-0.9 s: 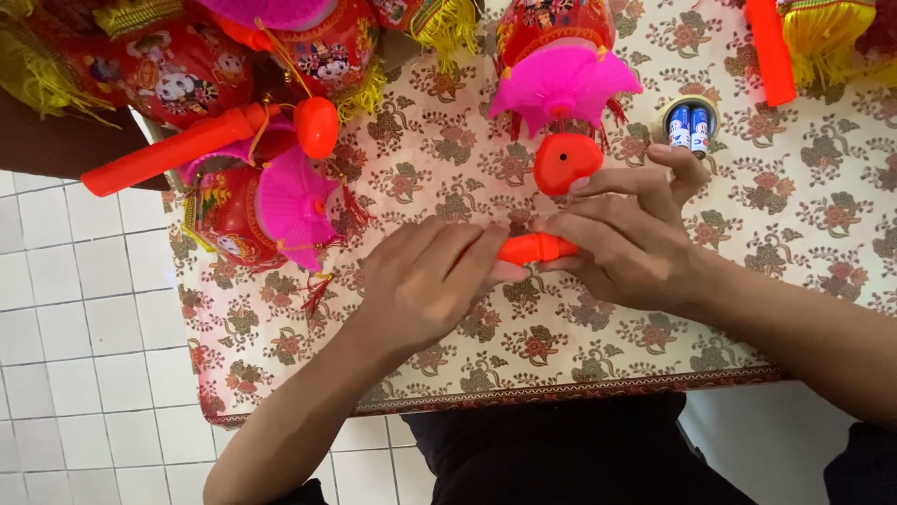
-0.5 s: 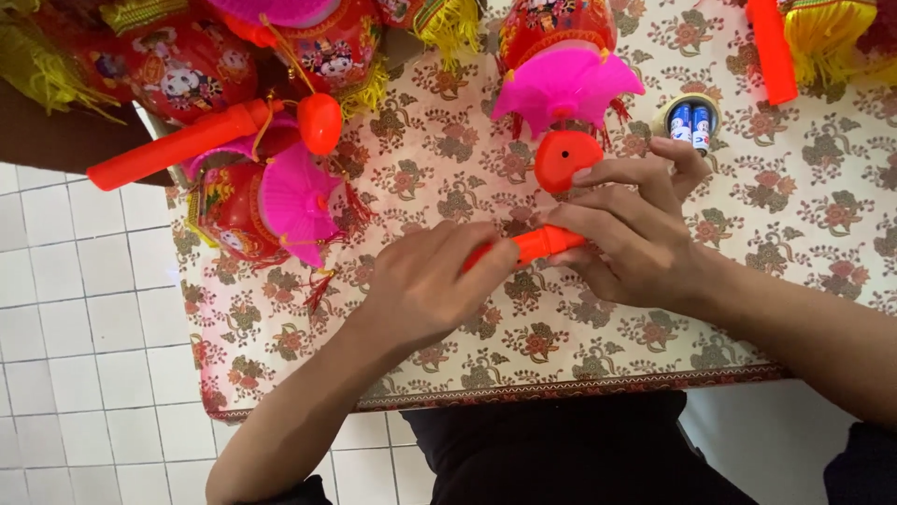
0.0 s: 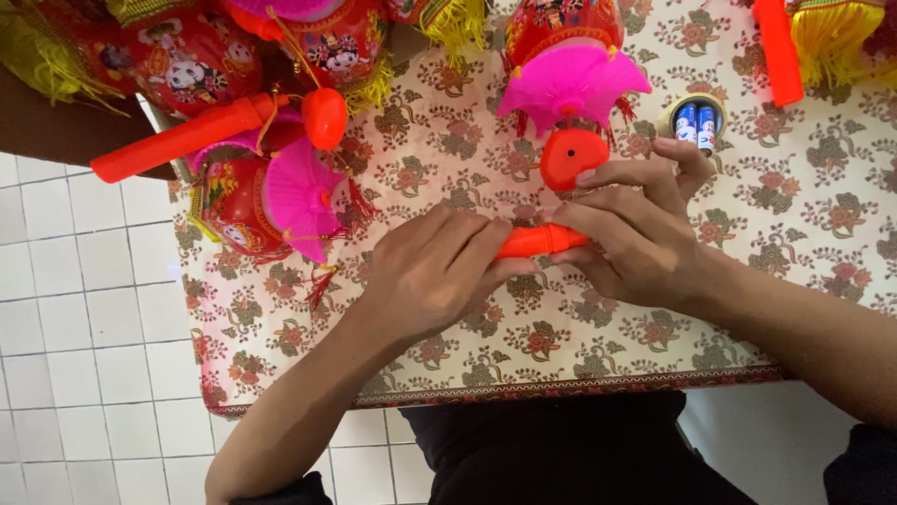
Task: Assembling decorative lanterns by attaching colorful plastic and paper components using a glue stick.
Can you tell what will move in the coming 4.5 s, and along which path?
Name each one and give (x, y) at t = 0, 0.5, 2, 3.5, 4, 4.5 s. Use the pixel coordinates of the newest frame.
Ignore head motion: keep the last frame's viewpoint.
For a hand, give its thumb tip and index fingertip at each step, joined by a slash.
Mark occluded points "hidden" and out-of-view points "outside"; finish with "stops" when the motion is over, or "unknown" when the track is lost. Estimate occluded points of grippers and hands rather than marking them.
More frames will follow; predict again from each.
orange plastic handle tube: (516, 244) (513, 250) (523, 246) (506, 279) (514, 281) (519, 257)
small orange handle cap: (566, 237) (561, 240) (563, 240) (516, 224) stops
pair of blue and white batteries: (695, 126) (695, 126) (695, 126) (695, 126) (687, 133) (592, 270)
left hand: (540, 267)/(504, 232) (515, 244)/(501, 238) (540, 267)/(527, 221) (486, 299)/(508, 276) (498, 290)/(510, 271) (540, 287)/(522, 250)
right hand: (552, 253)/(556, 217) (545, 254)/(552, 222) (550, 249)/(554, 222) (632, 190)/(678, 126) (678, 148)/(683, 127) (618, 264)/(626, 262)

